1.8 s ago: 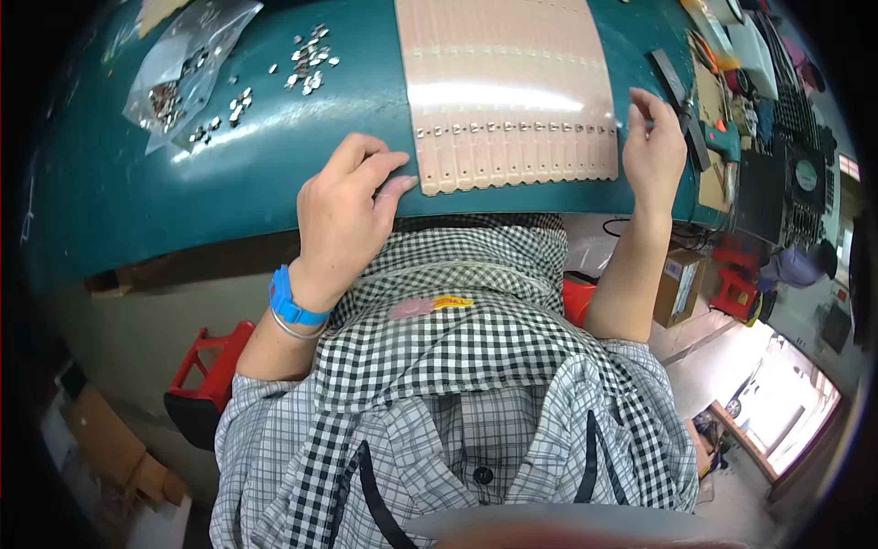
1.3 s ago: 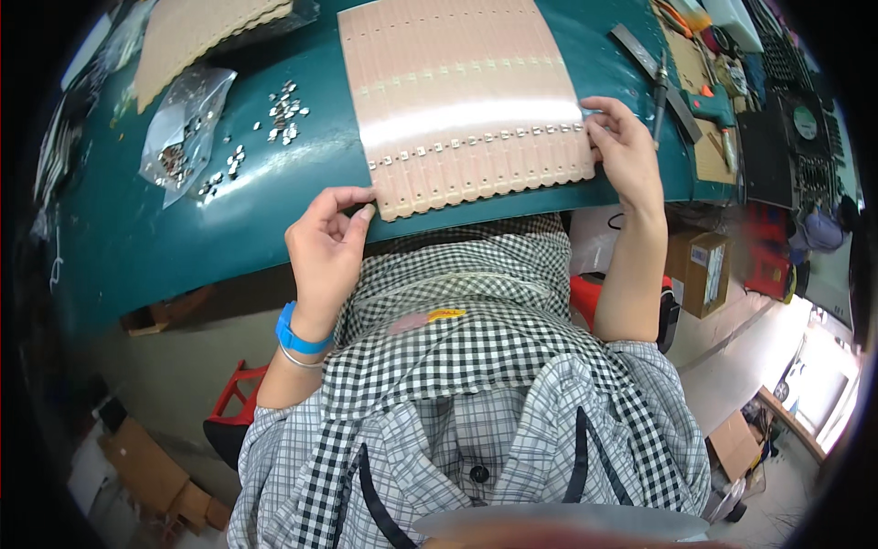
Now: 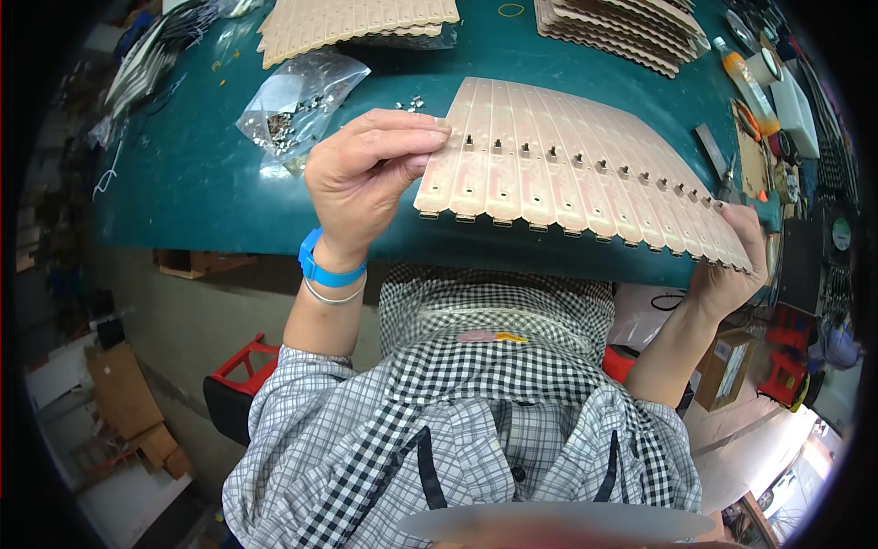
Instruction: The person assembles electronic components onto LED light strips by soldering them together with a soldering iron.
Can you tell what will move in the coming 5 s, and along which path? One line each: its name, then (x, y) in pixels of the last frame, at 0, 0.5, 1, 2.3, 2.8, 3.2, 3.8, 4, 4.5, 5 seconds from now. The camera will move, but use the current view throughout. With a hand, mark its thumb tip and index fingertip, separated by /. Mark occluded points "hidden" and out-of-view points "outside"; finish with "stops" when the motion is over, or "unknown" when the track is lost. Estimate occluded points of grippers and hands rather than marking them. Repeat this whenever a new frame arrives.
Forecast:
LED strip circuit panel: (567, 159) (569, 159) (587, 156) (616, 171) (613, 170) (610, 171) (613, 172) stops
left hand: (441, 158)/(441, 135) (441, 149)/(434, 135) (403, 136)/(402, 106) (399, 160)/(391, 139) (421, 175)/(398, 144) (424, 175)/(398, 146) (402, 174)/(390, 150) (396, 174)/(388, 152) (395, 168)/(391, 150) (386, 169)/(387, 151)
right hand: (713, 221)/(724, 208) (713, 221)/(725, 206) (721, 226)/(726, 203) (689, 229)/(727, 180) (676, 238)/(682, 193) (675, 248)/(676, 199) (676, 228)/(697, 189) (689, 231)/(708, 202) (682, 227)/(701, 207) (694, 227)/(713, 217)

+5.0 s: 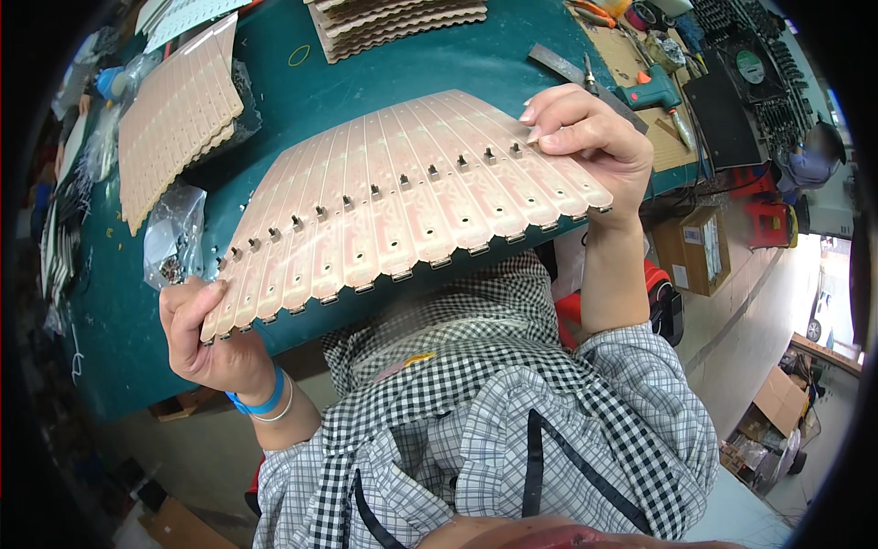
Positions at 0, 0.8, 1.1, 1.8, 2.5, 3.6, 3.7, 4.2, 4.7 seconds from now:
LED strip circuit panel: (395, 185) (377, 188) (371, 189) (372, 177) (421, 178) (426, 188) (421, 188) (414, 195) (422, 200)
soldering iron: (590, 81) (590, 81) (590, 81) (590, 81) (590, 81) (597, 110) (602, 101) (609, 125) (501, 140)
flat dark metal bar: (587, 82) (587, 82) (587, 82) (587, 82) (587, 82) (587, 82) (581, 74) (579, 86) (448, 142)
left hand: (226, 294)/(218, 282) (237, 297)/(220, 278) (261, 287)/(230, 272) (252, 246)/(229, 236) (326, 212)/(323, 215) (327, 217)/(311, 225) (326, 218)/(310, 226) (344, 216)/(327, 219) (340, 214)/(322, 219)
right hand: (534, 169)/(546, 148) (518, 125)/(512, 96) (509, 128)/(502, 97) (518, 113)/(511, 91) (521, 140)/(516, 123) (599, 129)/(585, 113) (600, 118)/(589, 102) (610, 105)/(610, 89) (517, 153)/(513, 138)

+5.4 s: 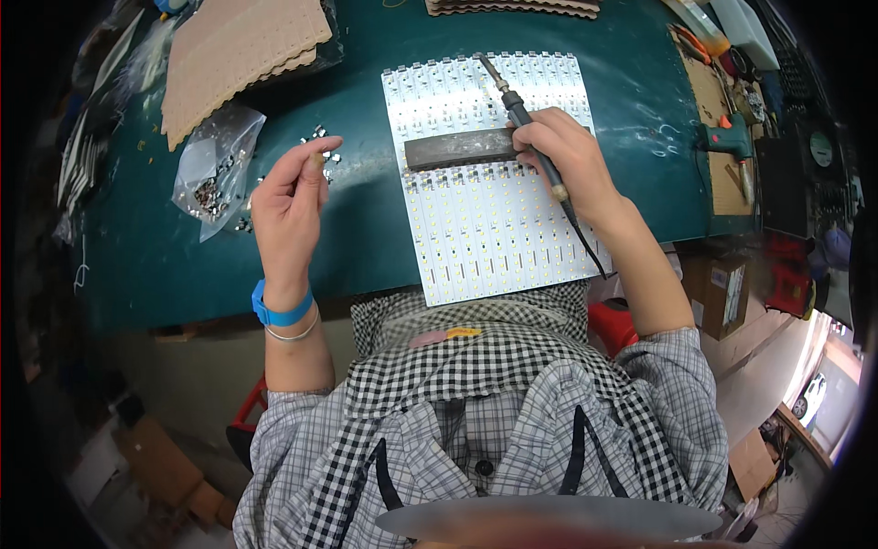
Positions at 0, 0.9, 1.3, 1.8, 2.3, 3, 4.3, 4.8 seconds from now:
soldering iron: (530, 137) (661, 166) (686, 160) (673, 177) (661, 171) (645, 154) stops
flat dark metal bar: (469, 148) (536, 157) stops
thin solder wire: hidden (560, 88) (570, 52) (568, 78) (566, 101) (567, 106) (570, 103) (555, 100)
left hand: (321, 155)/(336, 143) (560, 88)/(557, 81) (589, 55)/(571, 50) (535, 91)/(530, 83) (553, 108)/(552, 102) (553, 107)/(549, 103) (559, 106)/(555, 101) (546, 103)/(546, 99)
right hand: (531, 157)/(526, 140) (652, 172)/(663, 150) (688, 175)/(694, 161) (661, 176)/(673, 168) (642, 178)/(656, 163) (633, 162)/(646, 155) (633, 159)/(649, 158) (643, 163)/(662, 160)

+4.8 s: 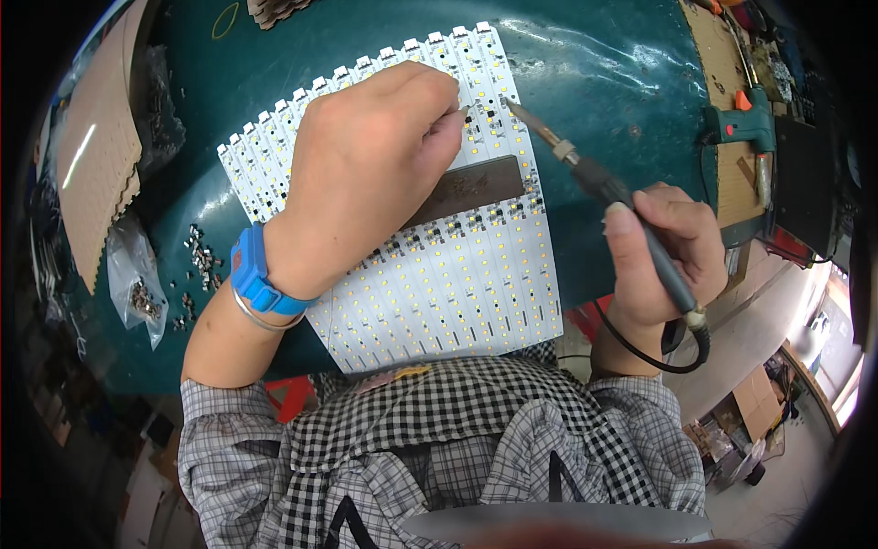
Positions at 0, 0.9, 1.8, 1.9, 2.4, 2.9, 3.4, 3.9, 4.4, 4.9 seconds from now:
soldering iron: (617, 206) (577, 206) (567, 206) (567, 204) (564, 205) (590, 208) (540, 211) (527, 217) (562, 218) (535, 208)
thin solder wire: (464, 111) (472, 112) (443, 121) (444, 119) (445, 116) (421, 122) (421, 126) (428, 123) (396, 133) (428, 128)
left hand: (449, 119)/(447, 114) (454, 120)/(452, 111) (427, 128)/(423, 118) (427, 126)/(423, 118) (426, 125)/(427, 115) (405, 126)/(409, 113) (406, 135)/(405, 128) (411, 132)/(409, 125) (374, 138)/(372, 135) (409, 136)/(407, 129)
right hand: (611, 207)/(644, 201) (559, 215)/(598, 207) (554, 218)/(588, 207) (558, 214)/(586, 204) (540, 216)/(587, 204) (589, 230)/(620, 214) (521, 231)/(569, 216) (505, 233)/(555, 232) (546, 235)/(601, 229) (520, 224)/(569, 220)

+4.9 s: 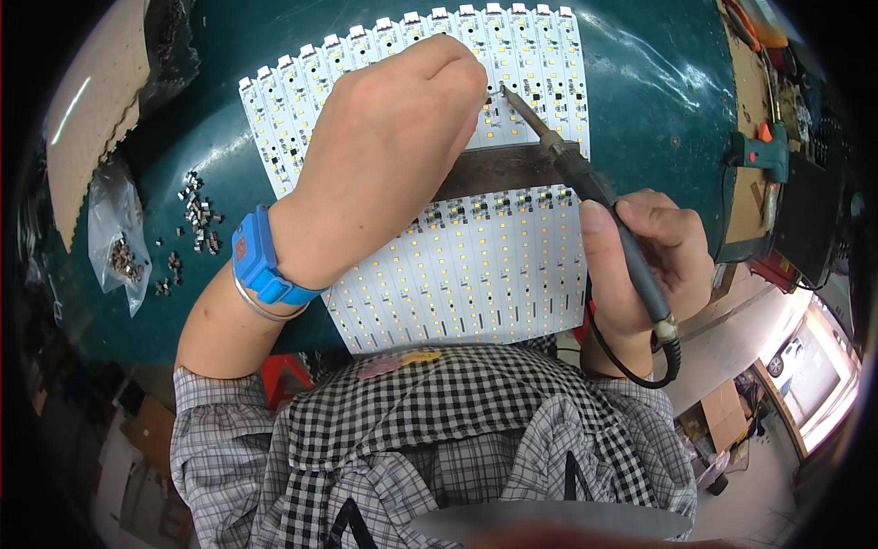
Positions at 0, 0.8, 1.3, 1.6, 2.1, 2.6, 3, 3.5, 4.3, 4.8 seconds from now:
soldering iron: (595, 195) (585, 202) (571, 202) (556, 210) (560, 224) (551, 203) (534, 211) (563, 243) (522, 210) (567, 228)
thin solder wire: (491, 95) (462, 98) (468, 94) (471, 97) (429, 104) (442, 98) (451, 99) (398, 104) (423, 101) (376, 104)
left hand: (467, 99)/(470, 91) (444, 107)/(442, 97) (448, 101)/(447, 92) (452, 102)/(449, 95) (409, 110)/(403, 102) (423, 104)/(422, 92) (432, 105)/(430, 96) (375, 112)/(374, 100) (405, 110)/(401, 101) (360, 113)/(355, 108)
right hand: (578, 209)/(627, 213) (564, 222)/(618, 219) (538, 220)/(596, 220) (528, 225)/(581, 227) (538, 252)/(603, 248) (524, 226)/(582, 221) (502, 243)/(554, 233) (537, 278)/(611, 265) (500, 240)/(550, 228) (542, 269)/(618, 253)

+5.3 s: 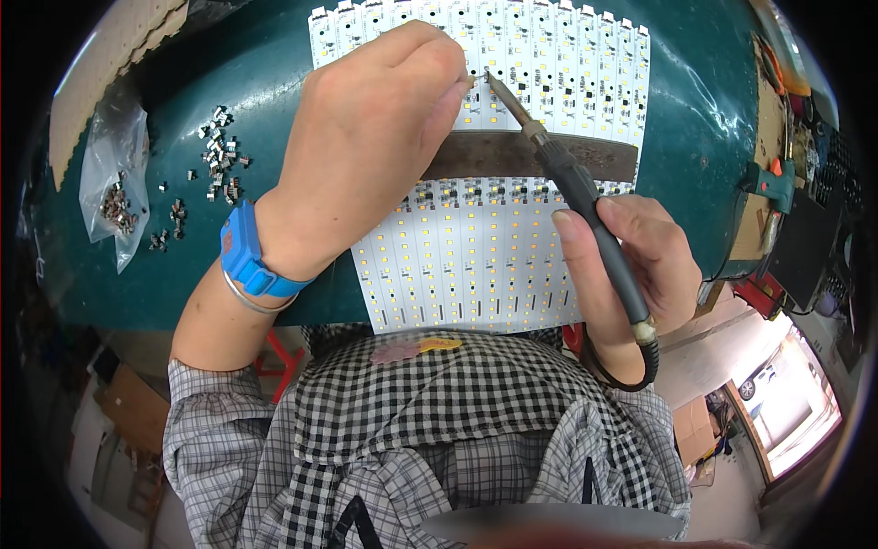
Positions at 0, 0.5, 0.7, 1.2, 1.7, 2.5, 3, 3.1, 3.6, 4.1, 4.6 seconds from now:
soldering iron: (579, 192) (559, 196) (614, 207) (559, 191) (538, 197) (546, 194) (518, 198) (517, 197) (536, 199) (499, 193) (540, 190)
thin solder wire: (475, 77) (478, 80) (450, 66) (450, 75) (452, 78) (421, 76) (428, 81) (429, 80) (383, 76) (402, 81) (365, 69)
left hand: (451, 83)/(454, 74) (466, 83)/(462, 77) (423, 73)/(420, 69) (423, 82)/(425, 72) (445, 85)/(440, 80) (398, 80)/(398, 70) (409, 87)/(407, 77) (411, 87)/(409, 77) (369, 89)/(356, 83) (386, 90)/(380, 83) (349, 83)/(343, 71)
right hand: (550, 220)/(609, 210) (529, 234)/(584, 221) (583, 235)/(646, 232) (530, 224)/(589, 208) (510, 231)/(563, 217) (516, 229)/(578, 211) (490, 238)/(547, 219) (487, 240)/(546, 218) (504, 244)/(570, 216) (472, 237)/(532, 215) (503, 235)/(573, 212)

